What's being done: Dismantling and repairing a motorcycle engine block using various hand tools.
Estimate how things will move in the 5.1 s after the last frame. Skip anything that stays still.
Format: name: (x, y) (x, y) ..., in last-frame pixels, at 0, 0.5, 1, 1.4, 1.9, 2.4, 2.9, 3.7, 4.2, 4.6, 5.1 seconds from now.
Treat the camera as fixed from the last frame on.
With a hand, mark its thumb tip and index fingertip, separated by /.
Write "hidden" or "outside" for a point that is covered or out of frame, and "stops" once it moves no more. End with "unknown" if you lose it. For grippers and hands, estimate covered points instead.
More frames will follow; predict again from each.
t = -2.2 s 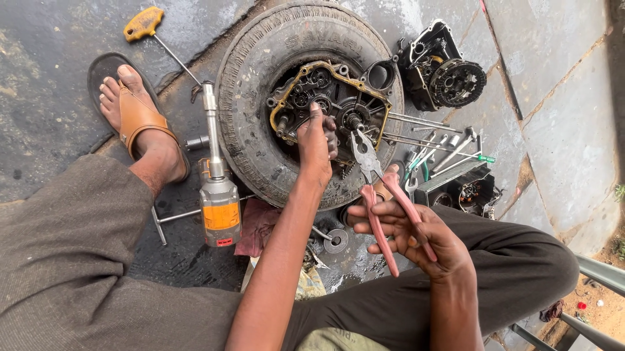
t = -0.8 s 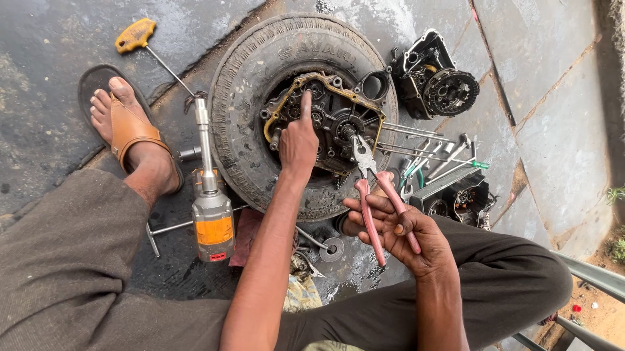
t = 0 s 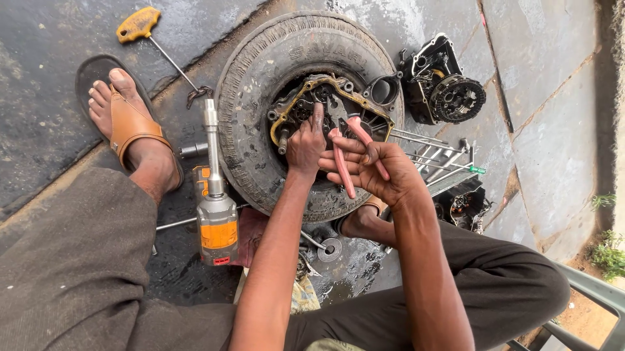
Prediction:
pink-handled pliers: (349, 139) (358, 129) (361, 142) (379, 211) (391, 234) (392, 239) (394, 225) (344, 143) (340, 141) (334, 137) (325, 128)
left hand: (316, 120)/(315, 101) (318, 120)/(319, 98) (318, 117)/(320, 97) (319, 127)/(317, 104) (339, 121)/(359, 129) (334, 105)/(348, 127) (314, 110)/(313, 96) (317, 121)/(313, 105) (326, 126)/(315, 108) (329, 128)/(318, 114) (334, 126)/(324, 124)
right hand: (369, 161)/(337, 141) (365, 136)/(346, 123) (371, 153)/(364, 126) (398, 237)/(378, 218) (428, 270)/(374, 233) (435, 274)/(386, 251) (425, 250)/(382, 231) (373, 160)/(338, 133) (363, 156)/(330, 132) (352, 153)/(326, 128) (321, 146)/(321, 119)

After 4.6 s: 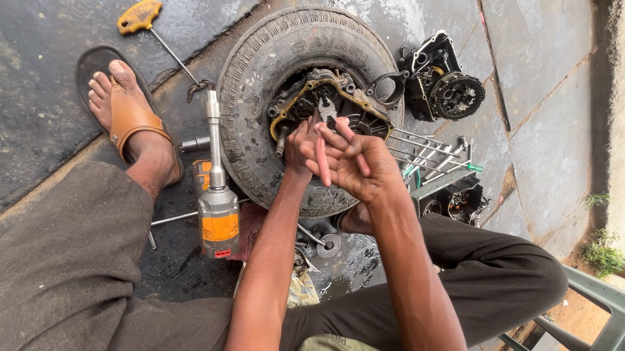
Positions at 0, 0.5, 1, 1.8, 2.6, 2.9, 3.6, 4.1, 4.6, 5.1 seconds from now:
pink-handled pliers: (334, 136) (325, 127) (333, 157) (380, 230) (386, 230) (382, 221) (547, 226) outside (623, 247) (610, 258)
left hand: (329, 126)/(318, 113) (334, 125)/(324, 123) (335, 127)/(323, 112) (331, 126)/(354, 131) (319, 108)/(334, 124) (315, 113)/(328, 113) (400, 168)/(404, 182) (419, 215)/(417, 214) (401, 226)/(401, 224) (390, 229)/(388, 224)
right hand: (352, 151)/(326, 126) (321, 145)/(321, 118) (339, 181)/(327, 141) (406, 272)/(383, 239) (420, 275)/(368, 228) (412, 263)/(364, 224) (563, 265)/(537, 195) outside unknown

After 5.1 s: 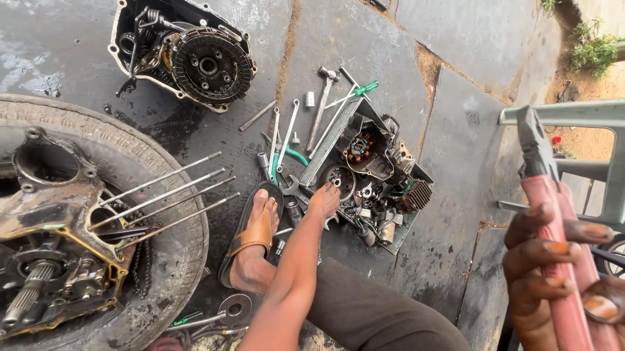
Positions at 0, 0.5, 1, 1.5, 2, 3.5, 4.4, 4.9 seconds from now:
pink-handled pliers: (557, 222) (605, 283) outside outside outside outside outside outside
engine crankcase with yellow gasket and long studs: (57, 252) (57, 252) (72, 267) (85, 248) (89, 245) (65, 239) (58, 253) (84, 230)
left hand: (333, 204)/(331, 198) (328, 232)/(334, 218) outside outside/(37, 329) (15, 275)/(74, 258) (4, 273)/(51, 253) outside/(56, 253) (39, 239)/(89, 275)
right hand: outside outside/(572, 225) outside outside outside outside outside outside

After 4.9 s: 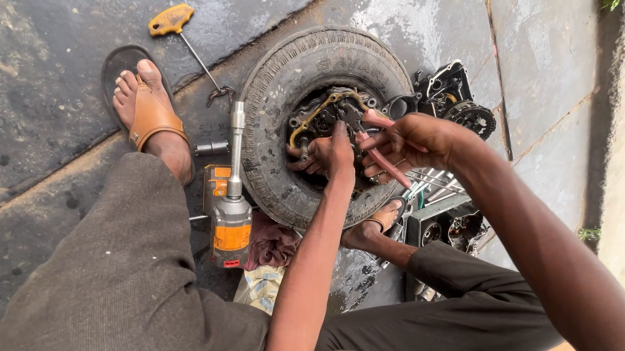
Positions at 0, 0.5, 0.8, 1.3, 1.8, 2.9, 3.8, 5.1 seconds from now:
pink-handled pliers: (371, 135) (376, 127) (385, 124) (450, 195) (416, 202) (380, 126) (428, 202) (291, 261)
engine crankcase with yellow gasket and long studs: (348, 132) (347, 134) (348, 134) (352, 136) (362, 136) (363, 120) (363, 146) (363, 146)
left hand: (342, 120)/(314, 153) (345, 118)/(302, 150) (349, 117)/(307, 149) (343, 112)/(287, 149) (351, 117)/(376, 125) (326, 124)/(331, 136) (341, 125)/(364, 131) (463, 162)/(498, 170)
right hand: (395, 146)/(368, 148) (370, 137)/(372, 146) (385, 129)/(386, 144) (479, 229)/(464, 229) (469, 232)/(432, 229) (401, 152)/(374, 130) (471, 238)/(439, 226) (456, 184)/(441, 171)

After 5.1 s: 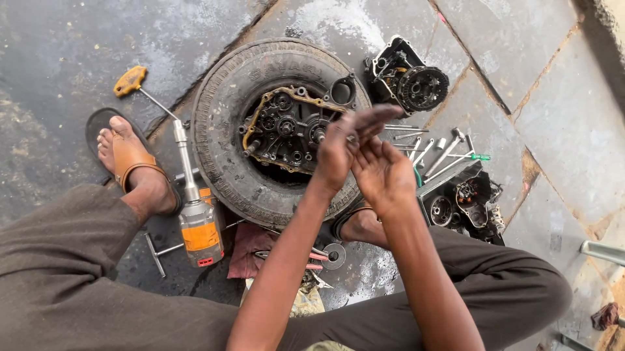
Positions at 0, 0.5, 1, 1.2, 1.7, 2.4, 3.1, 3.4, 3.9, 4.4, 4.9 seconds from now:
engine crankcase with yellow gasket and long studs: (298, 130) (298, 130) (298, 130) (298, 130) (298, 130) (298, 130) (295, 136) (293, 135) (289, 132) stops
left hand: (345, 110)/(388, 107) (439, 123)/(457, 88) (196, 163)/(197, 130) (161, 196)/(161, 158) (173, 153)/(160, 122) (207, 167)/(198, 135) (187, 163)/(184, 134) (186, 161)/(182, 134) (186, 160)/(184, 129) (183, 157)/(181, 127) (178, 155)/(173, 125)
right hand: (385, 136)/(367, 130) (387, 134)/(376, 144) (437, 210)/(440, 209) (432, 218)/(435, 217) (426, 220)/(428, 217) (448, 141)/(446, 138) (286, 112)/(275, 108) (306, 94)/(297, 92) (297, 109)/(277, 109) (294, 108)/(273, 107) (304, 103)/(280, 93)

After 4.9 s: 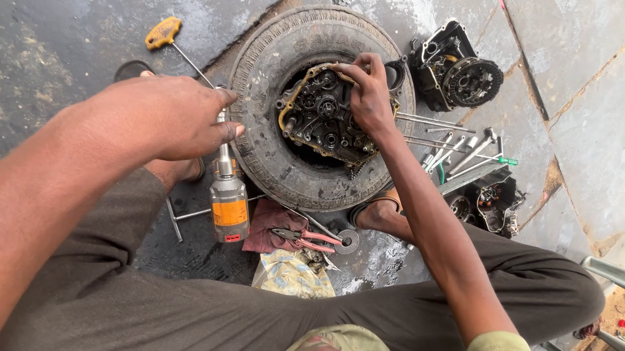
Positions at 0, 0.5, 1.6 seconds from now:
left hand: (234, 131)/(228, 96) (233, 124)/(223, 87) (258, 97)/(245, 78)
right hand: (358, 85)/(335, 72) (399, 88)/(381, 91) (424, 152)/(430, 109)

